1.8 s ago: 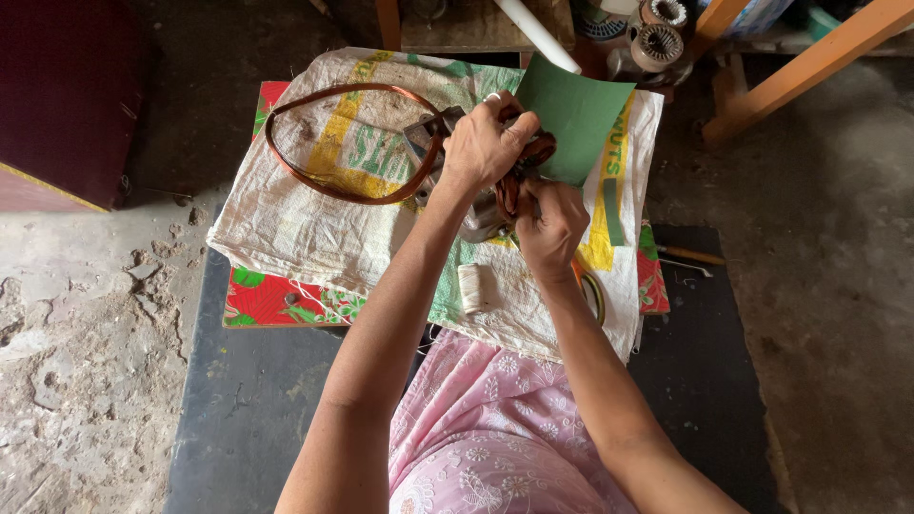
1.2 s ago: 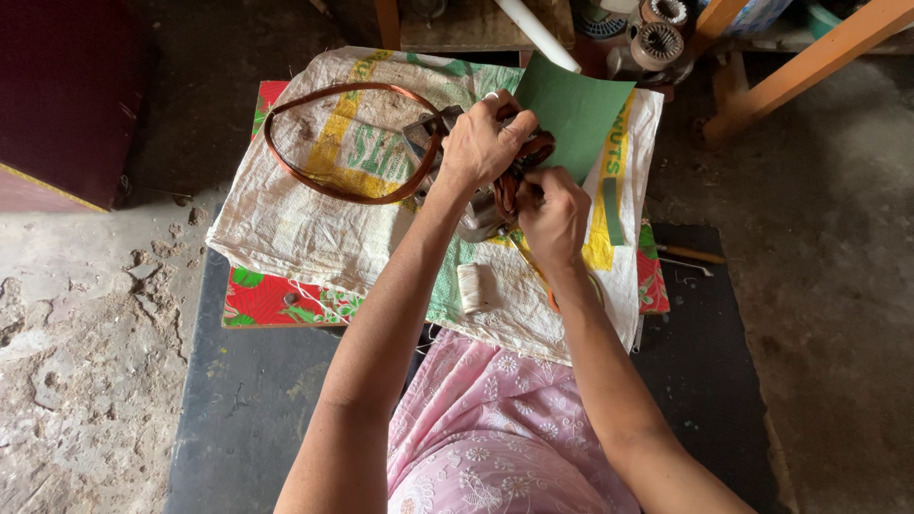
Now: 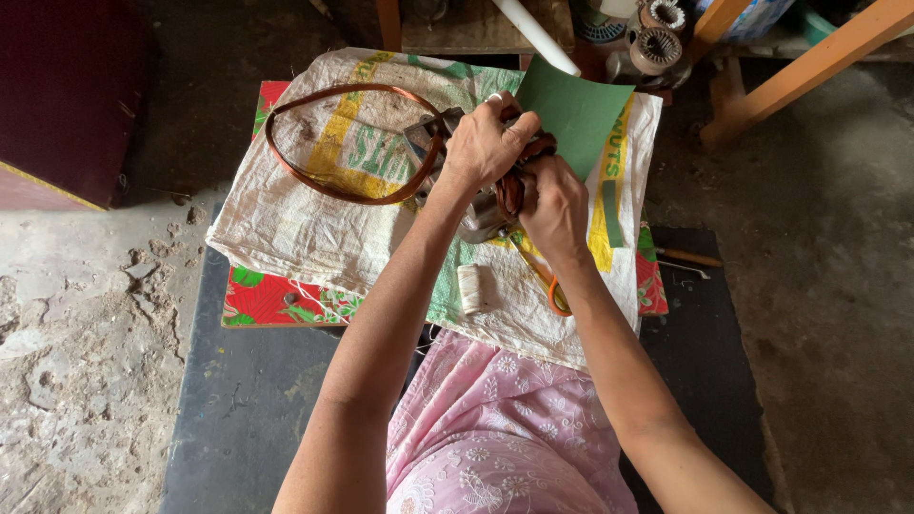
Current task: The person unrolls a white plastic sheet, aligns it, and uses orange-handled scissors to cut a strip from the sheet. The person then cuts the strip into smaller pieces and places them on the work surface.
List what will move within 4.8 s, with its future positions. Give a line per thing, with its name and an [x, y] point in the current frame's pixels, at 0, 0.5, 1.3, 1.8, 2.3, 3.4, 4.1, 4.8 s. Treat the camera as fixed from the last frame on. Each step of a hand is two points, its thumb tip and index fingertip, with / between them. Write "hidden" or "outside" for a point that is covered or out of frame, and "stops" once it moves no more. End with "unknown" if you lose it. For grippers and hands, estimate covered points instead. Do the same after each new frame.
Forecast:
left hand: [530, 118]/[509, 104] [526, 120]/[510, 112] [518, 119]/[508, 113] [517, 121]/[512, 119] [523, 125]/[511, 118] [518, 120]/[500, 113] [518, 122]/[502, 120] [518, 123]/[508, 125]
right hand: [527, 170]/[531, 171] [527, 171]/[529, 170] [561, 187]/[564, 185] [511, 167]/[529, 126] [516, 148]/[530, 134] [506, 162]/[521, 136] [515, 189]/[524, 141] [567, 172]/[568, 134]

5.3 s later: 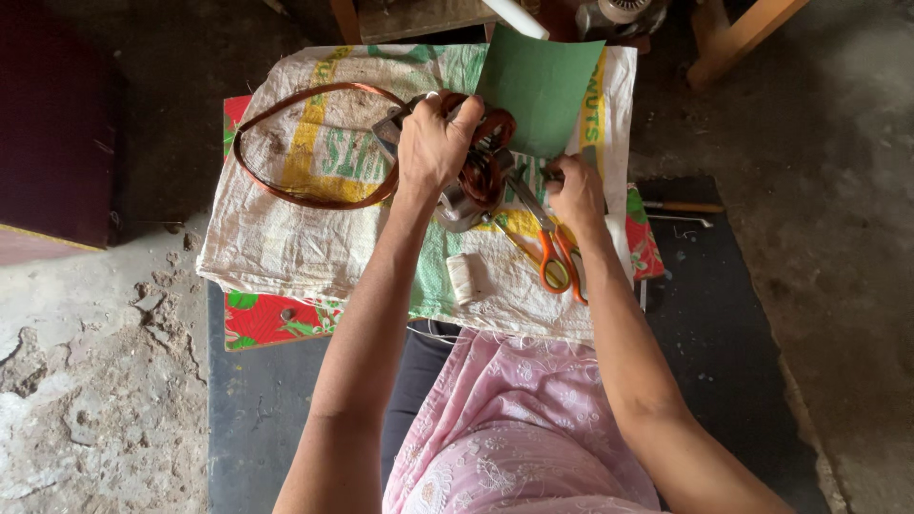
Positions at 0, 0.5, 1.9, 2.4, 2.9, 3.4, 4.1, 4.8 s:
rolled white plastic sheet: [517, 17] [517, 17] [517, 17] [517, 17] [517, 17] [517, 17] [517, 17] outside
motor stator with copper windings: [481, 146] [470, 142] [458, 145] [457, 144] [467, 148] stops
left hand: [475, 99]/[461, 103] [470, 105]/[453, 105] [443, 101]/[447, 90] [445, 105]/[446, 95] [411, 127]/[393, 104] [408, 213]/[401, 204] [436, 213]/[411, 177] [549, 137]/[496, 43]
right hand: [557, 179]/[554, 167] [546, 182]/[551, 170] [543, 184]/[547, 172] [543, 183]/[547, 170] [549, 171]/[552, 162] [522, 122]/[523, 124] [532, 46]/[538, 37] [517, 31]/[531, 9]

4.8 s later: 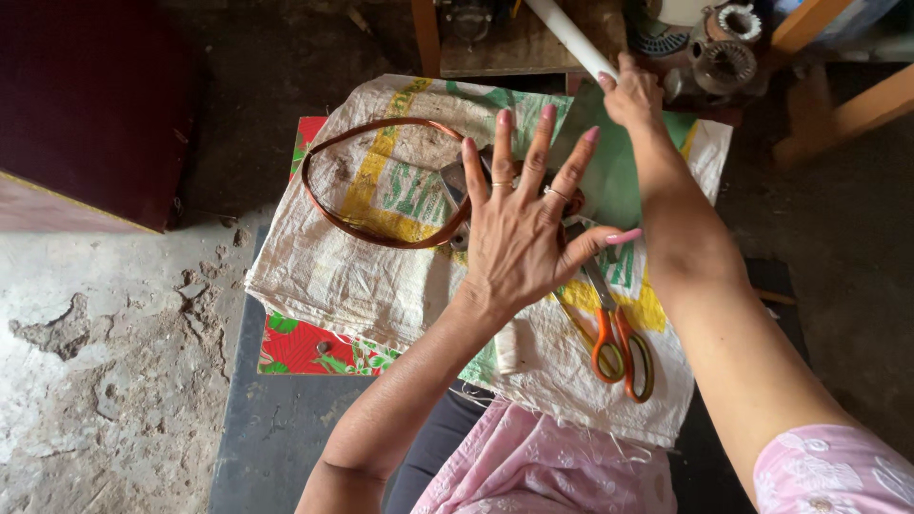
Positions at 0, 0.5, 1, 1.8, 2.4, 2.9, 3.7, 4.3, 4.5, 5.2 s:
rolled white plastic sheet: [574, 37] [588, 43] [630, 33] [507, 450] [465, 352] [496, 332] [528, 345] [471, 344] [465, 322] [547, 454]
left hand: [633, 240]/[594, 125] [623, 252]/[591, 139] [619, 260]/[582, 141] [533, 273]/[531, 237] [567, 348]/[527, 299] [575, 347]/[538, 297] [546, 306]/[528, 268] [530, 327]/[505, 300] [532, 326]/[505, 292] [556, 340]/[530, 291]
right hand: [603, 75]/[623, 54] [612, 98]/[630, 82] [661, 61]/[673, 41] [551, 374]/[564, 335] [566, 340]/[560, 338] [570, 356]/[565, 355] [547, 369]/[544, 372] [543, 359]/[542, 365] [539, 364]/[539, 373] [548, 342]/[574, 325]

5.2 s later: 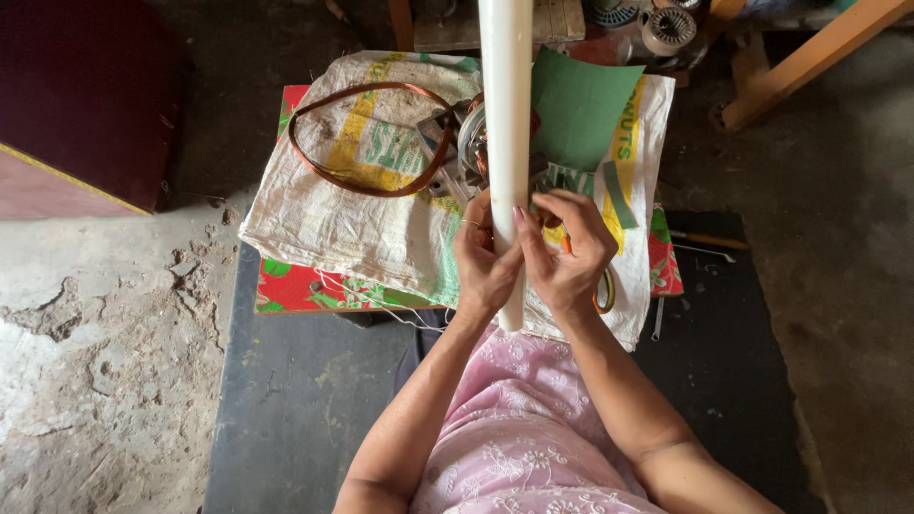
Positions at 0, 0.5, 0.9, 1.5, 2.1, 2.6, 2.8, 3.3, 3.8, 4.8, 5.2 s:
rolled white plastic sheet: [508, 146] [519, 148] [520, 150] [535, 145] [539, 140] [544, 143] [541, 154] [534, 165] [544, 160] [540, 162] [535, 160]
left hand: [529, 226]/[506, 192] [538, 228]/[511, 190] [537, 227]/[508, 187] [550, 222]/[521, 182] [550, 225]/[522, 187] [551, 223]/[519, 184] [555, 235]/[522, 192] [558, 249]/[530, 196] [562, 242]/[530, 195] [550, 237]/[526, 188] [547, 235]/[526, 185]
right hand: [521, 212]/[540, 195] [529, 209]/[539, 199] [530, 210]/[538, 200] [544, 208]/[550, 201] [545, 217]/[555, 207] [555, 206]/[564, 217] [555, 202]/[564, 217] [559, 206]/[556, 219] [549, 220]/[563, 214] [555, 202]/[555, 211] [553, 196]/[552, 207]

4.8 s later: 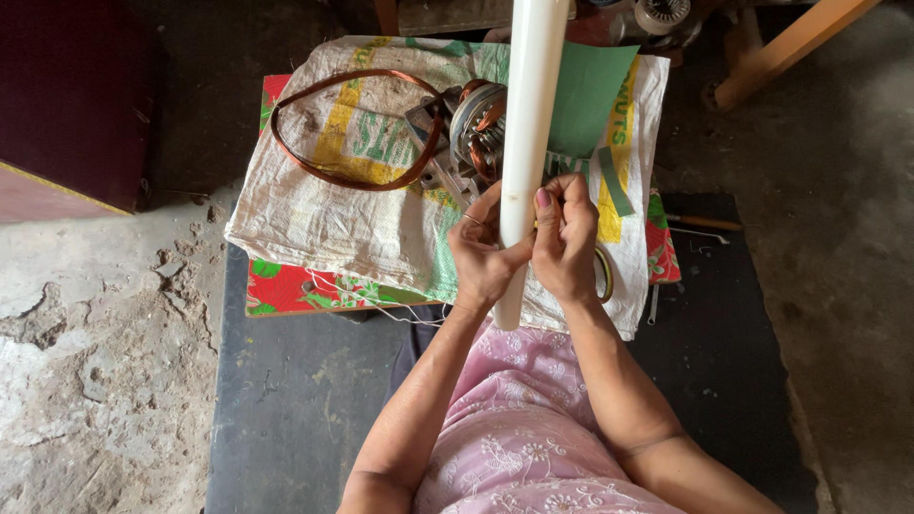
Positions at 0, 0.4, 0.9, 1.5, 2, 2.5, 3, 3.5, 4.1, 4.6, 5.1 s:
rolled white plastic sheet: [526, 151] [520, 149] [514, 143] [510, 129] [509, 111] [507, 107] [502, 114] [509, 115] [528, 117] [541, 115] [543, 118]
left hand: [538, 228]/[512, 178] [536, 226]/[512, 176] [539, 216]/[509, 175] [532, 185]/[498, 143] [533, 193]/[520, 174] [500, 177]/[520, 171] [482, 178]/[538, 187] [536, 213]/[524, 181] [540, 217]/[531, 190] [557, 218]/[525, 196] [555, 218]/[522, 199]
right hand: [542, 192]/[543, 201] [539, 186]/[540, 197] [520, 196]/[538, 178] [539, 125]/[539, 138] [548, 119]/[542, 139] [547, 133]/[544, 150] [558, 135]/[554, 149] [575, 134]/[566, 146] [563, 138]/[554, 143] [570, 156]/[574, 154] [559, 156]/[562, 158]

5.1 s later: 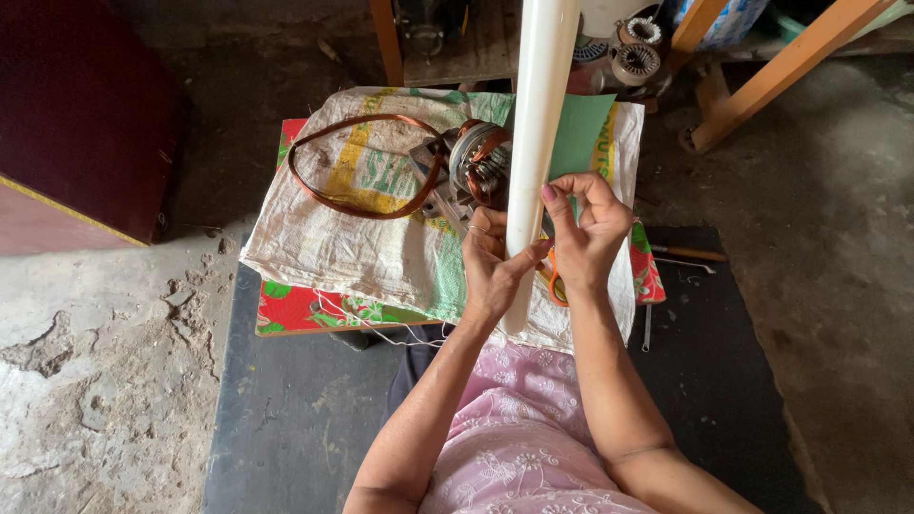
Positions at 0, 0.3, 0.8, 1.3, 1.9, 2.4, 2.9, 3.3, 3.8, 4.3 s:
rolled white plastic sheet: [531, 154] [528, 158] [524, 150] [524, 157] [523, 153] [531, 168] [523, 180] [485, 175] [486, 183] [487, 184]
left hand: [545, 243]/[516, 226] [538, 242]/[514, 227] [537, 233]/[509, 226] [539, 236]/[513, 224] [533, 236]/[506, 230] [548, 252]/[516, 233] [544, 266]/[511, 244] [515, 262]/[497, 230] [510, 251]/[506, 233] [512, 253]/[507, 235]
right hand: [546, 187]/[549, 189] [542, 184]/[547, 197] [541, 194]/[552, 200] [527, 207]/[546, 193] [530, 202]/[541, 211] [532, 217]/[556, 208] [548, 220]/[550, 219] [532, 234]/[540, 220] [536, 234]/[541, 213] [540, 230]/[543, 223]

